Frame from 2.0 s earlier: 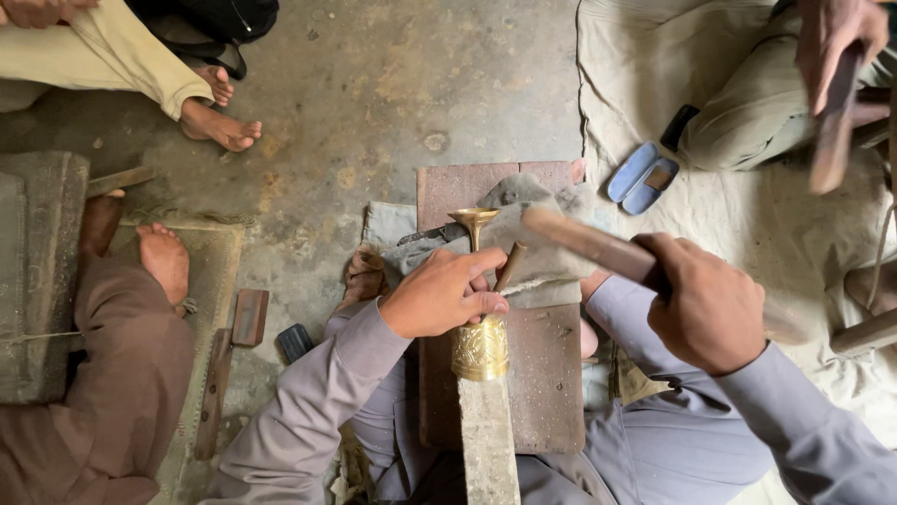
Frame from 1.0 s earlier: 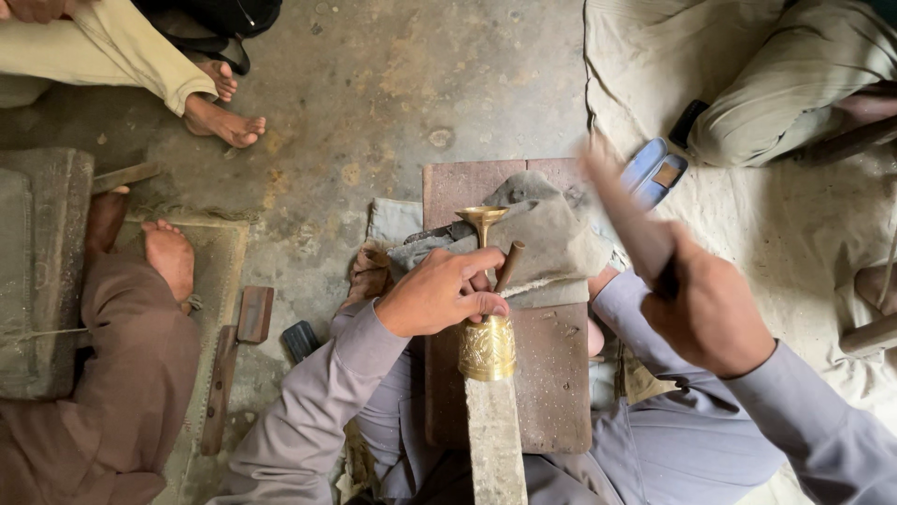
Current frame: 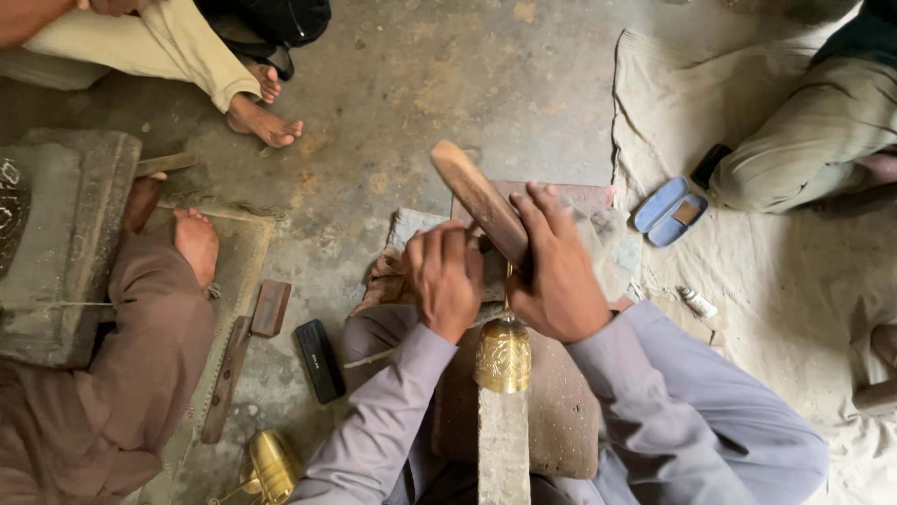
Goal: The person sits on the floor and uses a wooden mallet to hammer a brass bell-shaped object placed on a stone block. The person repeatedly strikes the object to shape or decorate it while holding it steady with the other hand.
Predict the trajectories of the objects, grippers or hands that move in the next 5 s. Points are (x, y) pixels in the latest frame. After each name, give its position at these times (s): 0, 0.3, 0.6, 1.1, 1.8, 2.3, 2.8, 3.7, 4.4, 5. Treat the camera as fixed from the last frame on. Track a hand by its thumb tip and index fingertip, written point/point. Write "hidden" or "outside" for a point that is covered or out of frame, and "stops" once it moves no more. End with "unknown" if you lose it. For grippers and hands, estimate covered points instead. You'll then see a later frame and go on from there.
wooden mallet stick: (493, 219) (479, 227) (519, 218) (562, 231) (533, 348) (630, 361) (669, 318) (669, 289) (693, 265) (672, 288)
small metal chisel: hidden hidden (464, 230) (446, 273) (442, 328) (476, 285) (535, 282) (551, 291) stops
left hand: (470, 243)/(462, 236) (467, 241)/(464, 238) (462, 241)/(461, 241) (452, 269)/(443, 257) (459, 350)/(458, 351) (496, 311)/(480, 304) (544, 312)/(529, 279) (549, 319)/(542, 284) stops
right hand: (521, 274)/(524, 211) (497, 267)/(508, 235) (505, 269)/(508, 228) (539, 282)/(550, 234) (497, 393)/(526, 350) (585, 392)/(600, 380) (618, 362)/(641, 346) (698, 313)/(684, 276) (683, 318)/(686, 273) (686, 325)/(681, 283)

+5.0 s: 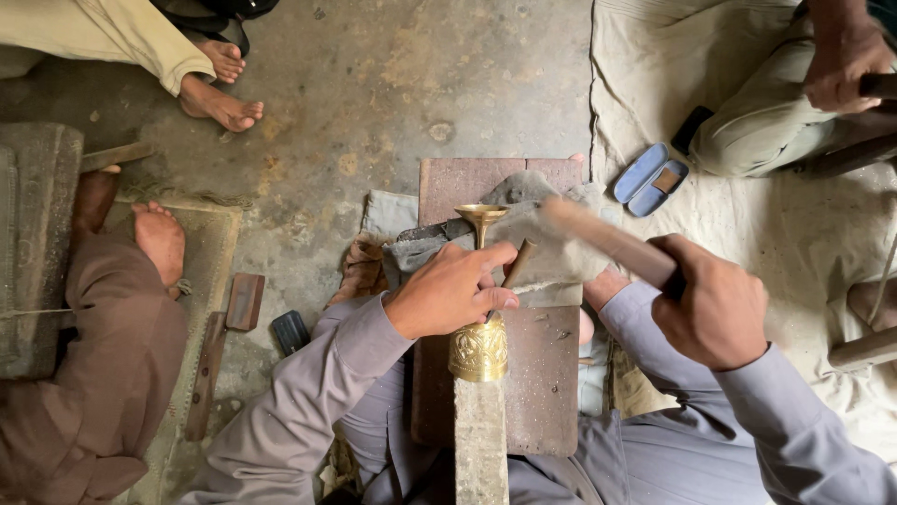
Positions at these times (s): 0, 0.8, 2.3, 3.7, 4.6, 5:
wooden mallet stick: (645, 261) (656, 277) (656, 276) (664, 281) (635, 406) (624, 433)
small metal chisel: (516, 268) (512, 269) (503, 274) (496, 275) (393, 314) (436, 325)
engraved brass goblet: (478, 339) (478, 339) (478, 339) (478, 339) (478, 339) (491, 376)
left hand: (518, 301)/(511, 267) (515, 301)/(509, 270) (507, 304)/(497, 282) (502, 303)/(487, 292) (416, 328)/(409, 318) (451, 341)/(441, 322)
right hand: (659, 297)/(654, 254) (665, 302)/(656, 251) (663, 295)/(649, 254) (660, 276)/(663, 253) (639, 434)/(671, 414) (503, 358)/(533, 306)

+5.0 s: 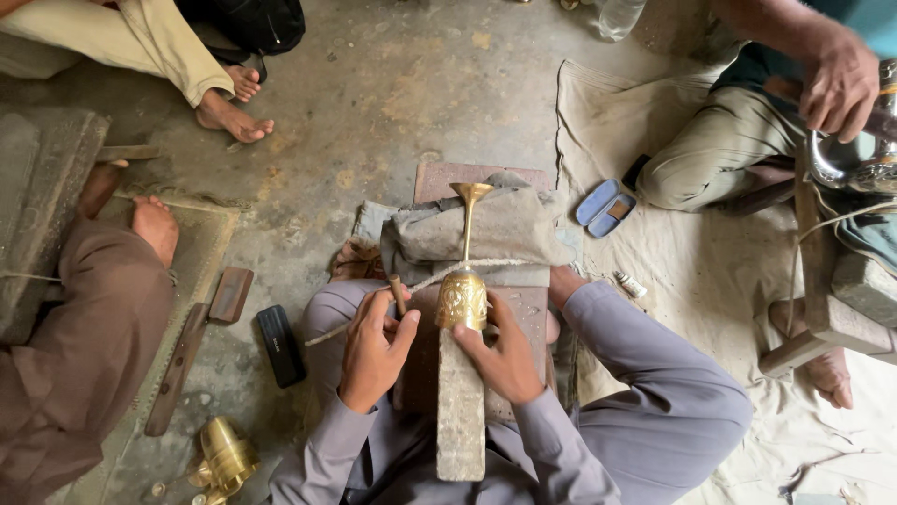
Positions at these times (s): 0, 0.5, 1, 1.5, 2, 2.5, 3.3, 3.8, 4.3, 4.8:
wooden mallet stick: (565, 418) (544, 443) (544, 443) (544, 443) (544, 443) (544, 443) (544, 443) hidden hidden hidden
small metal chisel: (399, 299) (419, 273) (438, 246) (433, 302) (408, 353) (412, 303) (414, 316) (415, 324) (395, 312) (401, 279)
engraved brass goblet: (461, 292) (485, 270) (466, 262) (472, 314) (492, 437) (549, 434) (503, 419) (456, 407) (459, 423) (459, 423)
speckled stone block: (461, 404) (474, 366) (513, 367) (475, 408) (480, 398) stops
grey cloth rag: (479, 231) (479, 231) (479, 231) (479, 231) (479, 231) (479, 231) (507, 219) (498, 227) stops
white rope: (442, 274) (442, 274) (442, 274) (442, 274) (434, 350) (440, 328) stops
left hand: (413, 313)/(405, 297) (474, 273)/(469, 250) (475, 265)/(474, 247) (475, 325)/(466, 311) (437, 362)/(422, 340) (429, 294)/(418, 251) (448, 225)/(430, 209) (427, 321)/(423, 304) (405, 321)/(402, 303) (426, 299)/(411, 277)
right hand: (460, 332)/(487, 291) (430, 413)/(512, 335) (526, 381)/(543, 331) (494, 387)/(523, 330) (515, 447)/(507, 390) (567, 456)/(561, 400) (514, 440)/(512, 390) (467, 392)/(490, 348) (474, 327)/(493, 296) (502, 418)/(509, 397)

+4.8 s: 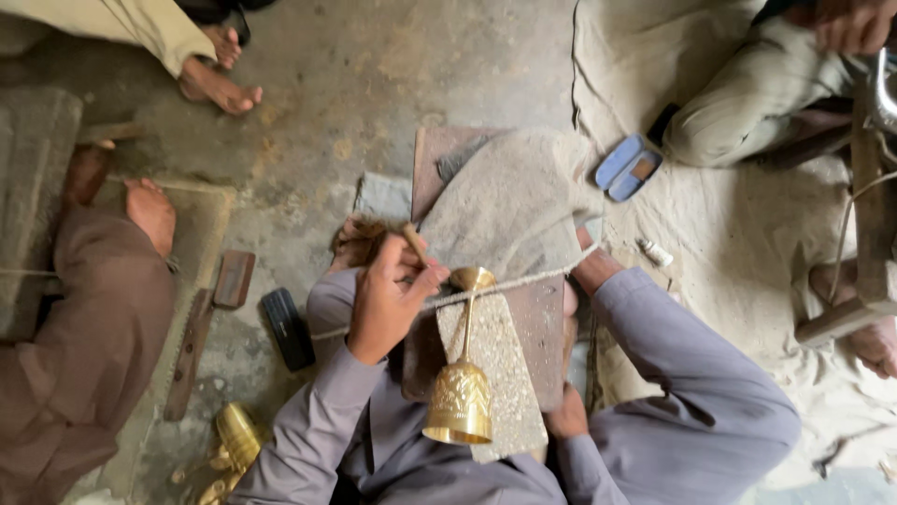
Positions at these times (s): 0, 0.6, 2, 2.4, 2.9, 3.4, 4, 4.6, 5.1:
wooden mallet stick: hidden (637, 324) (663, 279) (679, 269) (692, 312) (643, 272) (661, 289) (674, 344) (657, 289)
small metal chisel: (418, 248) (523, 249) (504, 239) (519, 246) (537, 262) (515, 250) (527, 258) (534, 280) (507, 243)
left hand: (444, 267)/(428, 246) (518, 269)/(528, 233) (515, 259)/(504, 227) (519, 264)/(520, 234) (518, 280)/(538, 252) (524, 272)/(519, 238) (517, 275)/(533, 251) (507, 282)/(538, 276) (516, 264)/(504, 239)
right hand: (523, 389)/(531, 369) (620, 377)/(650, 339) (650, 291)/(677, 256) (694, 314)/(706, 263) (674, 354)/(699, 321) (666, 302)/(680, 265) (657, 343)/(677, 304) (625, 359)/(660, 336) (674, 335)/(691, 287)

